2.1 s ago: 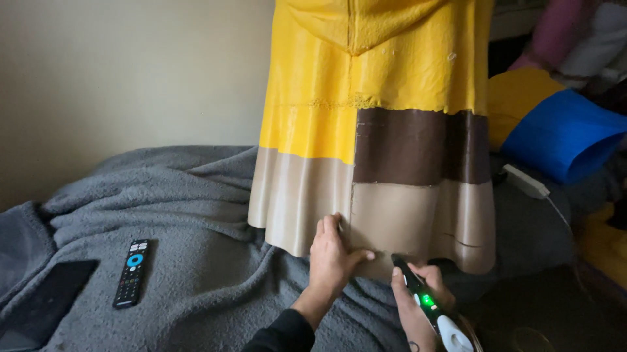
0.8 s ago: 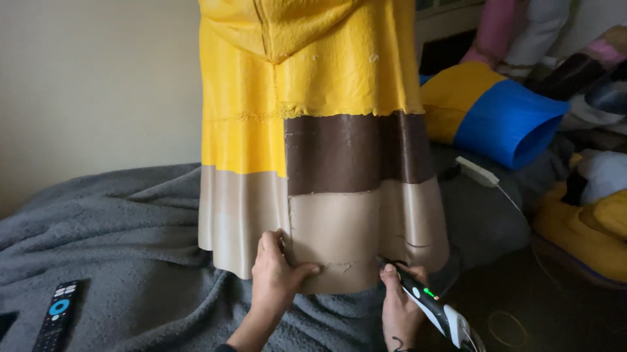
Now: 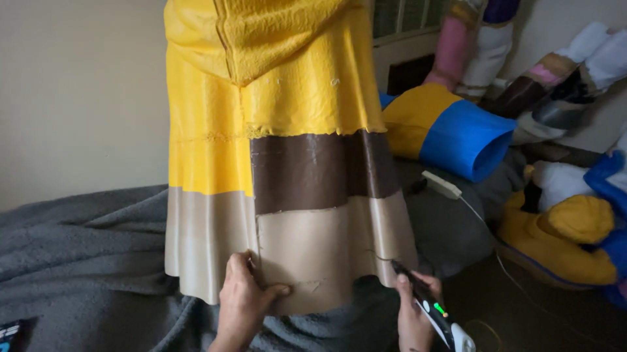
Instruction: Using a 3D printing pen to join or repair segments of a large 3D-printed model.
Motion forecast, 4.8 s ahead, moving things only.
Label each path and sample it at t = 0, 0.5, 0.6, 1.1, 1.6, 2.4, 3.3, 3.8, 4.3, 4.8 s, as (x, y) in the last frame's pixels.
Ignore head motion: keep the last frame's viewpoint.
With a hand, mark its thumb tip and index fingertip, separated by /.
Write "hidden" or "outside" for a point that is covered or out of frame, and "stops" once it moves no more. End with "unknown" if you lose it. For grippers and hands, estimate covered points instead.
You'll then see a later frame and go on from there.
black and white 3D printing pen: (436, 314) (403, 289) (402, 286) (406, 294) (434, 310) (479, 283) (467, 248) (467, 250) (463, 249) (459, 250)
left hand: (287, 288)/(250, 255) (291, 289)/(251, 251) (294, 284)/(251, 251) (283, 178)/(237, 147) (293, 151)/(255, 138) (290, 149)/(253, 140) (291, 154)/(253, 144) stops
right hand: (403, 275)/(412, 274) (400, 277)/(412, 274) (398, 277)/(410, 273) (395, 292)/(406, 285) (411, 284)/(421, 278) (434, 264)/(437, 266) (429, 251)/(427, 255) (428, 253)/(425, 256) (423, 254)/(423, 255) (418, 257)/(419, 257)

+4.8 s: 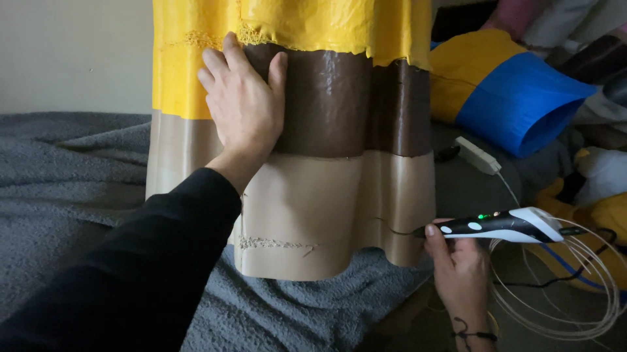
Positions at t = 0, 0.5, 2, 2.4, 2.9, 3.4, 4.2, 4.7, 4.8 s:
black and white 3D printing pen: (491, 227) (485, 229) (471, 291) (479, 293) (483, 287) (493, 274) (494, 268) (490, 269) (488, 269)
right hand: (432, 229)/(433, 229) (426, 231)/(428, 230) (419, 253)/(432, 249) (427, 251)/(441, 247) (432, 245)/(446, 244) (440, 238)/(448, 234) (435, 238)/(441, 238) (429, 239)/(435, 241) (427, 239)/(433, 241)

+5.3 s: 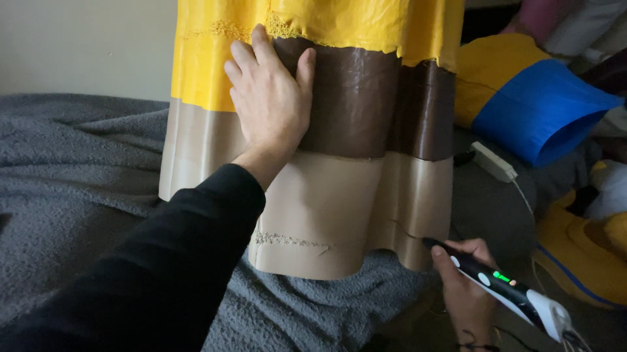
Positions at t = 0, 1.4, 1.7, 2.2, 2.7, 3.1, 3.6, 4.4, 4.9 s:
black and white 3D printing pen: (498, 286) (504, 294) (507, 292) (512, 286) (510, 286) (505, 289) (498, 293) (488, 283) (487, 267)
right hand: (436, 247)/(445, 248) (447, 249)/(455, 249) (454, 247)/(461, 247) (459, 244)/(467, 245) (454, 247)/(459, 248) (447, 247)/(454, 249) (440, 250)/(450, 250) (431, 247)/(442, 247) (429, 243)/(439, 244)

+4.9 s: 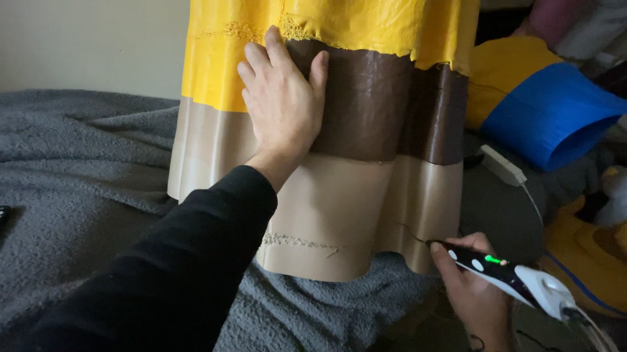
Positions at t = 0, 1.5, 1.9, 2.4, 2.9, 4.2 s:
black and white 3D printing pen: (496, 273) (506, 272) (514, 275) (522, 281) (525, 282) (518, 289)
right hand: (436, 247)/(446, 248) (442, 247)/(449, 249) (452, 247)/(457, 250) (463, 246)/(466, 250) (469, 245)/(475, 246) (460, 249)/(465, 250)

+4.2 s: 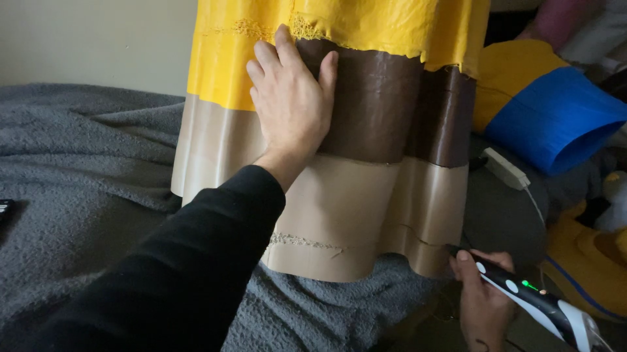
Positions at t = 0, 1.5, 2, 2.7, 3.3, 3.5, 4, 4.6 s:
black and white 3D printing pen: (523, 293) (509, 301) (518, 296) (522, 284) (506, 281) (505, 280) (514, 277) (529, 276)
right hand: (465, 252)/(470, 253) (452, 255)/(468, 257) (464, 252)/(474, 254) (458, 252)/(465, 253) (445, 250)/(457, 250) (443, 250)/(454, 252) (448, 249)/(458, 251) (465, 247)/(471, 247)

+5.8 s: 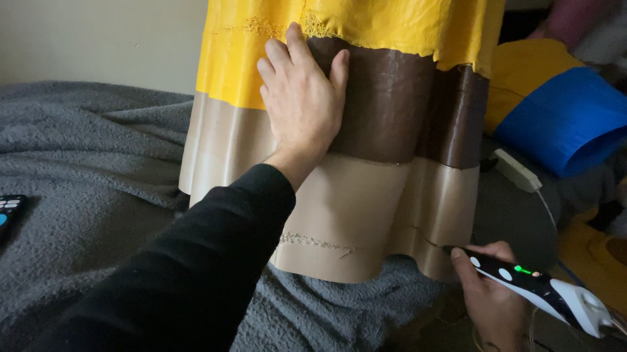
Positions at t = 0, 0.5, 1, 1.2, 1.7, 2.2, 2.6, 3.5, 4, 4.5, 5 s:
black and white 3D printing pen: (524, 281) (517, 283) (516, 284) (519, 284) (539, 286) (544, 285) (542, 288) (517, 294) (500, 284) (484, 240) (432, 188)
left hand: (344, 57)/(288, 23) (343, 56)/(287, 22) (344, 57)/(288, 23) (345, 56)/(289, 23) (345, 56)/(290, 24) (345, 58)/(290, 24) (345, 56)/(289, 23) (346, 55)/(290, 21) (346, 54)/(290, 21) (337, 53)/(277, 20) (329, 56)/(269, 24)
right hand: (458, 251)/(467, 253) (452, 250)/(463, 252) (452, 251)/(461, 252) (454, 251)/(463, 252) (469, 252)/(479, 253) (478, 248)/(485, 249) (477, 251)/(483, 252) (456, 253)/(467, 253) (448, 251)/(462, 251) (431, 237)/(445, 237) (413, 223)/(422, 210)

